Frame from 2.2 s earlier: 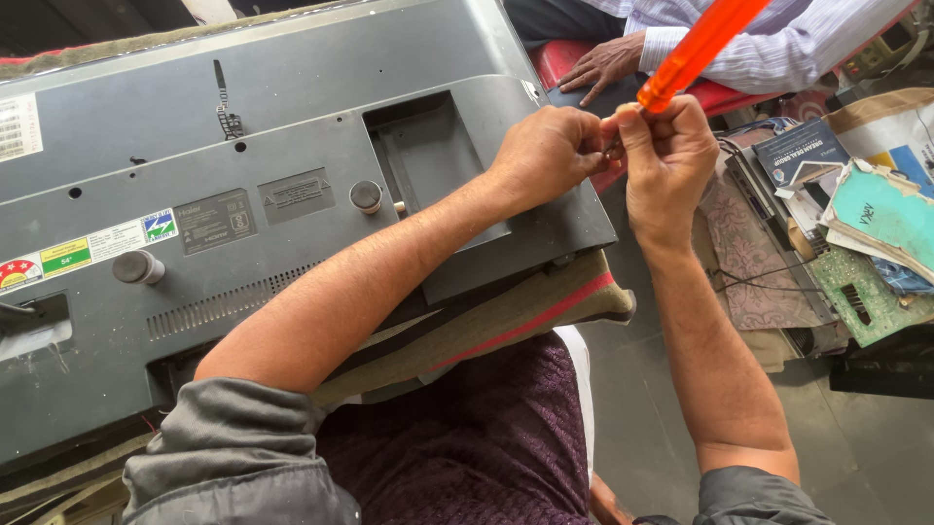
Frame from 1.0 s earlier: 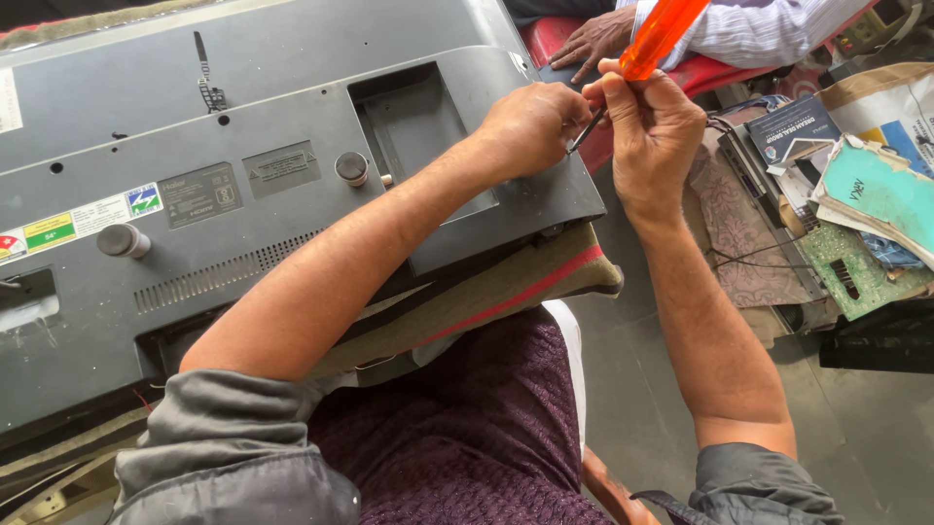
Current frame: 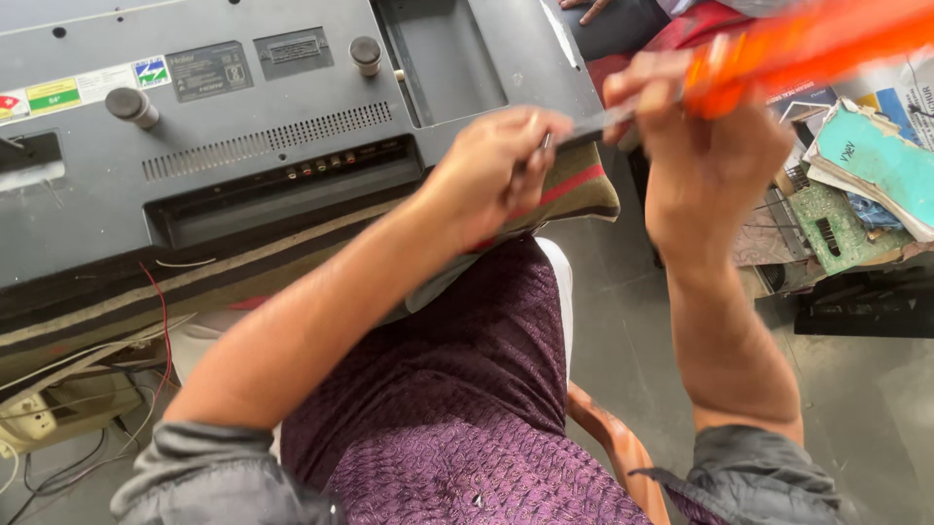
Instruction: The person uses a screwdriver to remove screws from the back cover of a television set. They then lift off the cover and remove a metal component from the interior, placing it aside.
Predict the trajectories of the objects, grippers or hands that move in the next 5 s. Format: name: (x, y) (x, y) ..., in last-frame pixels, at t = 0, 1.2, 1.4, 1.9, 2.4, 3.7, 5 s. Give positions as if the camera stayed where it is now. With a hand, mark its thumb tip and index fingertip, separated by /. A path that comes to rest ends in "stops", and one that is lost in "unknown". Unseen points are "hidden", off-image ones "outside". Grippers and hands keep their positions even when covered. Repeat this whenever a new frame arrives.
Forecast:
large orange-handled screwdriver: (718, 80) (552, 300) (553, 300) (550, 300) (544, 301) (533, 297) (7, 374)
left hand: (537, 122)/(561, 135) (512, 187)/(530, 206) (514, 186)/(533, 207) (513, 191)/(531, 221) (515, 200)/(529, 234) (512, 202)/(522, 233) outside/(40, 289)
right hand: (651, 96)/(650, 94) (581, 317)/(557, 284) (576, 315)/(554, 283) (571, 317)/(550, 286) (557, 321)/(547, 285) (542, 302)/(524, 286) outside/(11, 357)

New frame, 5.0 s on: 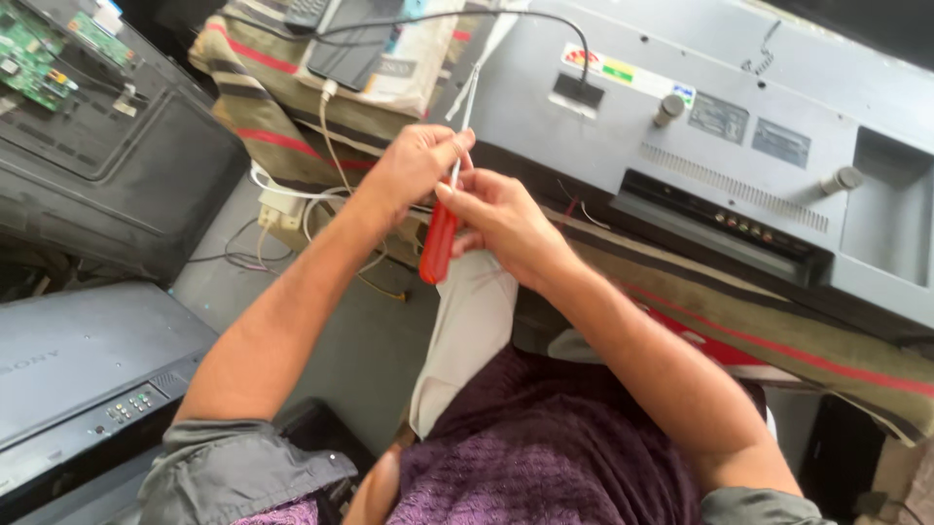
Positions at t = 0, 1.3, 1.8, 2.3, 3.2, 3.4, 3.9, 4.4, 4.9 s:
large orange-handled screwdriver: (445, 209) (431, 21) hidden hidden outside stops
wooden drawer with red front: (700, 338) (700, 338) (700, 338) (700, 338) (637, 345) (620, 364) (621, 375) (621, 375) (622, 367)
left hand: (472, 135)/(465, 169) outside outside (602, 334)/(597, 337) (604, 287)/(611, 271) (585, 298)/(594, 278) (547, 360)/(555, 340) (551, 333)/(553, 322) (567, 288)/(555, 298)
right hand: (446, 189)/(441, 199) (423, 106)/(426, 87) (516, 227)/(514, 207) (665, 357)/(667, 343) (580, 347)/(580, 335) (554, 394)/(559, 380) (622, 479)/(620, 461) (658, 482)/(658, 487) (568, 416)/(569, 405)

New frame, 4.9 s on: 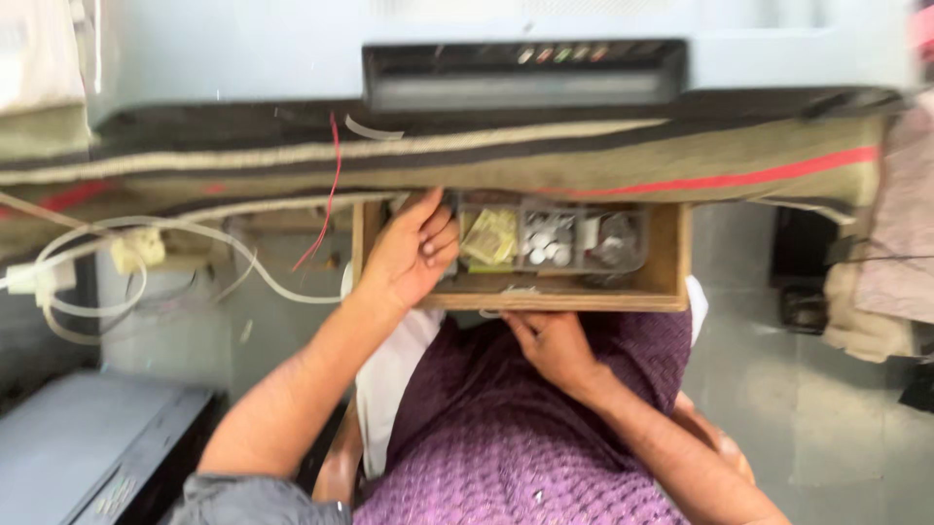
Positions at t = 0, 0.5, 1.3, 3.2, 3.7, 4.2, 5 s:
left hand: (437, 192)/(430, 209) (431, 234)/(424, 277) outside outside outside outside (741, 42)/(746, 37)
right hand: (503, 317)/(502, 305) (511, 190)/(518, 155) outside unknown

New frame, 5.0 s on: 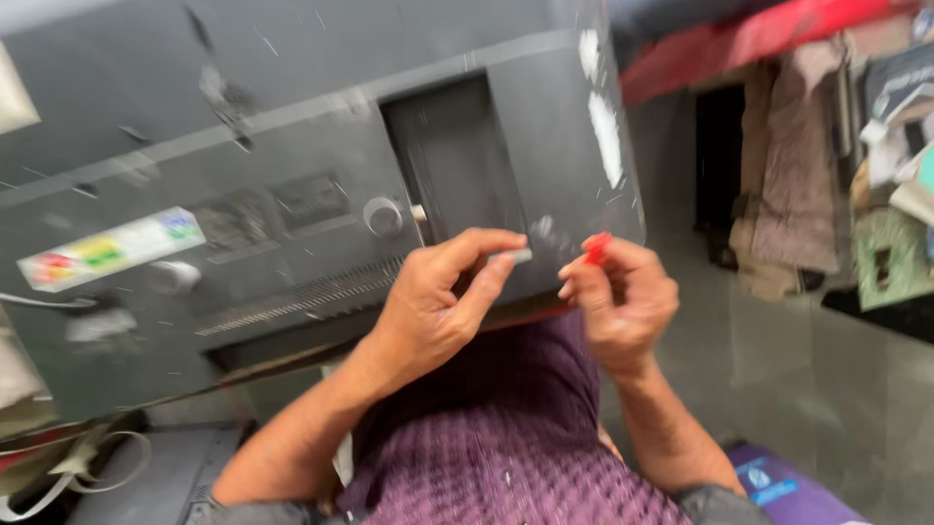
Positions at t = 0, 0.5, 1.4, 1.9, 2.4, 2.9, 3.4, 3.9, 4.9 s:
small red screwdriver: (595, 251) (583, 314) (531, 278) (532, 294) (532, 292) (534, 287) (538, 283) (533, 274) (536, 291)
left hand: (505, 268)/(515, 251) (543, 331)/(546, 319) (532, 249)/(535, 257) (538, 287)/(520, 280) (535, 280)/(519, 278) (536, 266)/(532, 263) (536, 263)/(532, 258) (530, 253)/(532, 254) (495, 257)/(518, 233)
right hand: (585, 267)/(594, 249) (571, 328)/(580, 312) (528, 312)/(527, 300) (529, 309)/(527, 301) (528, 307)/(526, 299) (553, 306)/(527, 315) (530, 308)/(539, 292) (529, 290)/(541, 279) (535, 289)/(558, 289)

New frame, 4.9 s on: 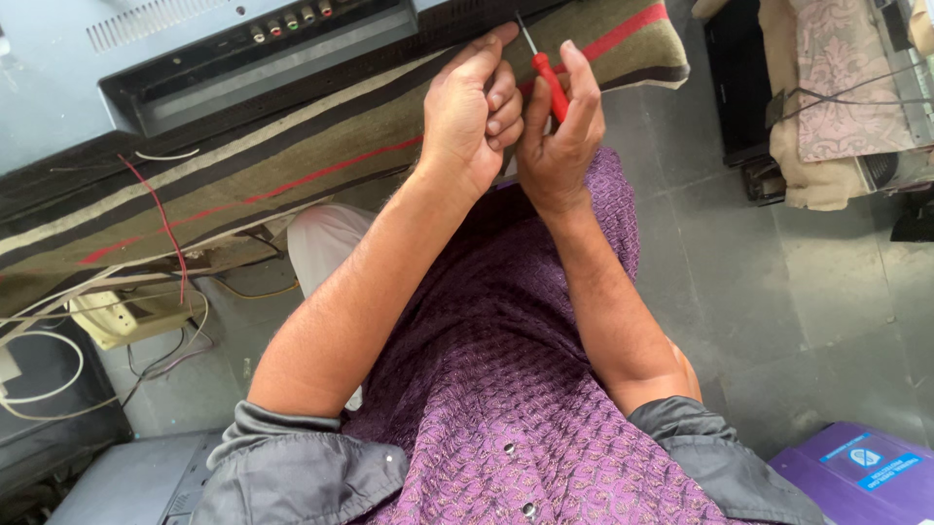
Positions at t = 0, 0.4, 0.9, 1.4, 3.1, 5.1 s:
small red screwdriver: (544, 70) (551, 77) (561, 48) (532, 57) (562, 56) (591, 50)
right hand: (543, 78)/(572, 46) (547, 88)/(577, 60) (562, 60)/(569, 32) (521, 22)/(532, 15) (553, 58)/(567, 45) (571, 42)/(583, 48)

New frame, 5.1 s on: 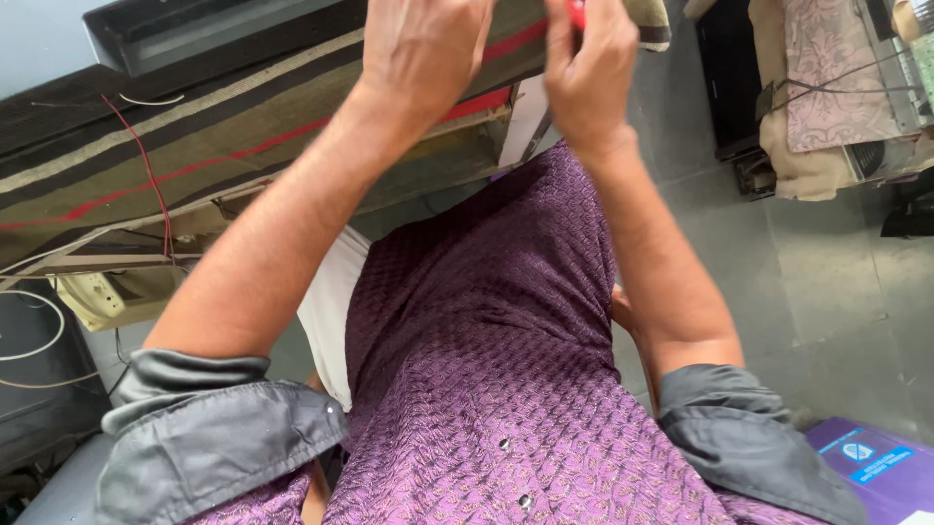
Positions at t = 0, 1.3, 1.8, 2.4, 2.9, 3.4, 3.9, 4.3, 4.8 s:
small red screwdriver: (576, 12) (546, 18) (533, 30) (529, 36) (528, 37) (524, 34) stops
right hand: (557, 2)/(569, 10) (541, 21)/(547, 10) (528, 35)/(539, 25) (522, 42)/(540, 23) (520, 44)/(538, 26) (517, 39)/(535, 22) (515, 39)/(541, 18) (515, 39)/(545, 14) (516, 37)/(547, 11)

